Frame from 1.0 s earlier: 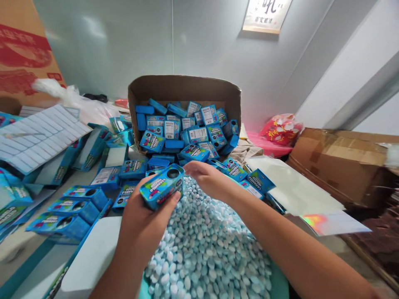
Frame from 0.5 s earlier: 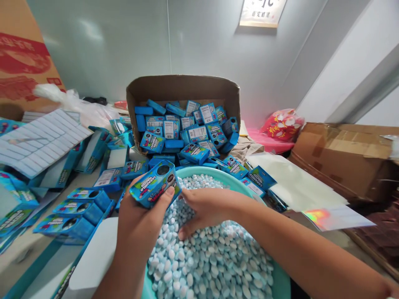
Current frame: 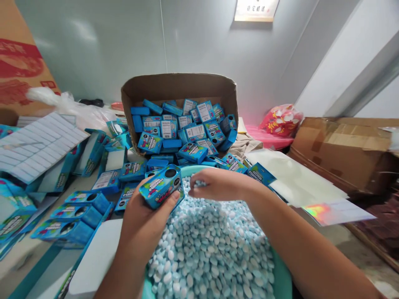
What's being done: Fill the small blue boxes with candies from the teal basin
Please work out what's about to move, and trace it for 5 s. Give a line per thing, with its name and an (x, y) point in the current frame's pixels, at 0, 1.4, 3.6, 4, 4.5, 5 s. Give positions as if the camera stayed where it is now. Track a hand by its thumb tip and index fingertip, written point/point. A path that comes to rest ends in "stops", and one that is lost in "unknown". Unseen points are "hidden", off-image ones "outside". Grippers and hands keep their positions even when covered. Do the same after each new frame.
small blue candy box: (162, 186) (188, 201) hidden (133, 194) outside outside
left hand: (179, 188)/(167, 182) (196, 208)/(190, 186) unknown
right hand: (188, 193)/(196, 197) (196, 155)/(199, 171) unknown

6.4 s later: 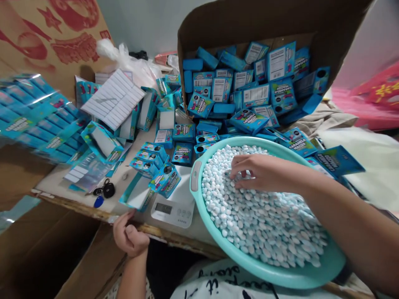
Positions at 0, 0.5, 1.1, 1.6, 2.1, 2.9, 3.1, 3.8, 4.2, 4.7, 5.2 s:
small blue candy box: (166, 180) (166, 180) (210, 144) (211, 145) (164, 172) (168, 173) stops
right hand: (235, 184)/(232, 183) (230, 167)/(228, 170) (235, 135)/(237, 148) (244, 130)/(230, 147) (231, 174)/(225, 165) (237, 173)/(231, 173) (238, 176)/(232, 174) (241, 172)/(237, 175) unknown

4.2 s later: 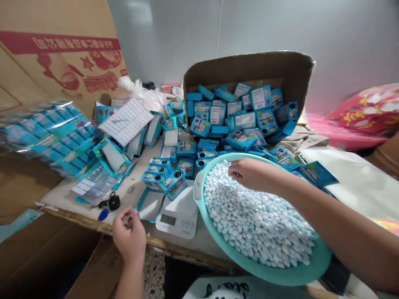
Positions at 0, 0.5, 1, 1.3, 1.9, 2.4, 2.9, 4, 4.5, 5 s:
small blue candy box: (174, 184) (174, 184) (174, 184) (174, 184) (174, 184) (177, 180) (150, 189) (152, 184) stops
small blue candy box: (204, 164) (204, 164) (204, 164) (204, 164) (204, 164) (204, 164) (204, 164) (201, 162) (198, 162) (208, 135)
left hand: (137, 210)/(132, 207) (136, 211)/(134, 209) (136, 212)/(135, 209) (138, 210)/(135, 208) (138, 213)/(136, 210) (175, 180)/(170, 165) (155, 183)/(152, 184) (203, 167)/(201, 158) (198, 165)/(196, 158) (211, 132)/(194, 129)

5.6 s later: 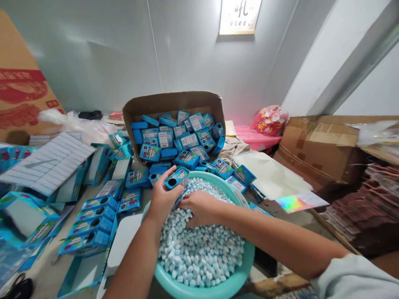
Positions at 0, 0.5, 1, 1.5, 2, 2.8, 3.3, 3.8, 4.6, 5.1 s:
small blue candy box: (176, 179) (180, 189) (187, 192) (188, 192) (189, 194) (186, 193) (188, 195) (186, 193) (185, 193) (188, 189)
handful of blue and white candies: (184, 215) (194, 187) (191, 182) (192, 183) (190, 186) (192, 185) (190, 187) hidden hidden hidden
left hand: (183, 184)/(175, 167) (194, 195)/(193, 181) (197, 198)/(197, 192) (198, 198)/(198, 193) (196, 195)/(199, 192) (199, 196)/(194, 191) (197, 196)/(196, 185) (193, 198)/(192, 182) (191, 196)/(190, 178) (196, 194)/(192, 181)
right hand: (186, 227)/(180, 213) (182, 196)/(181, 191) (183, 167)/(186, 168) (184, 170)/(192, 169) (185, 166)/(192, 178) (187, 165)/(190, 179) (185, 170)/(183, 181) (189, 178)/(184, 174) (185, 185)/(182, 188) (202, 177)/(195, 169)

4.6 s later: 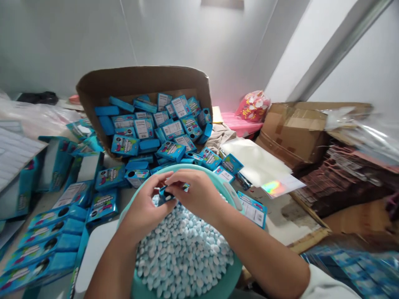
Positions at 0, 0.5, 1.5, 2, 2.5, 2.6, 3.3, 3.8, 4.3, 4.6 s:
small blue candy box: (167, 194) (171, 188) (174, 194) (166, 199) (169, 194) (169, 193) (169, 191) (173, 188) (75, 225) (93, 252)
handful of blue and white candies: hidden hidden (184, 208) (166, 181) (166, 180) (167, 179) hidden hidden hidden hidden
left hand: (174, 197)/(173, 176) (181, 194)/(176, 178) (167, 186)/(175, 175) (155, 177)/(169, 175) unknown
right hand: (166, 186)/(163, 190) (187, 176)/(177, 167) (178, 211)/(186, 215) (160, 161)/(158, 170) (165, 164)/(165, 169) (168, 163)/(167, 169) (168, 159)/(171, 176) (193, 140)/(178, 157) (153, 229)/(149, 210) (161, 242)/(149, 229)

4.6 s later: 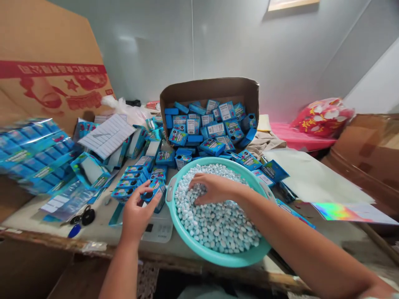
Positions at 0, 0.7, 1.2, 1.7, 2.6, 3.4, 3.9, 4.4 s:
left hand: (158, 193)/(151, 192) (103, 218)/(95, 218) (105, 219)/(98, 219) (110, 217)/(104, 218) (126, 209)/(124, 207) (137, 202)/(148, 189) (131, 200)/(150, 186) unknown
right hand: (196, 204)/(189, 192) (202, 182)/(201, 182) (203, 188)/(202, 185) (205, 191)/(202, 184) (207, 184)/(206, 186) (149, 199)/(145, 196) (157, 186)/(154, 190) (165, 188)/(165, 189)

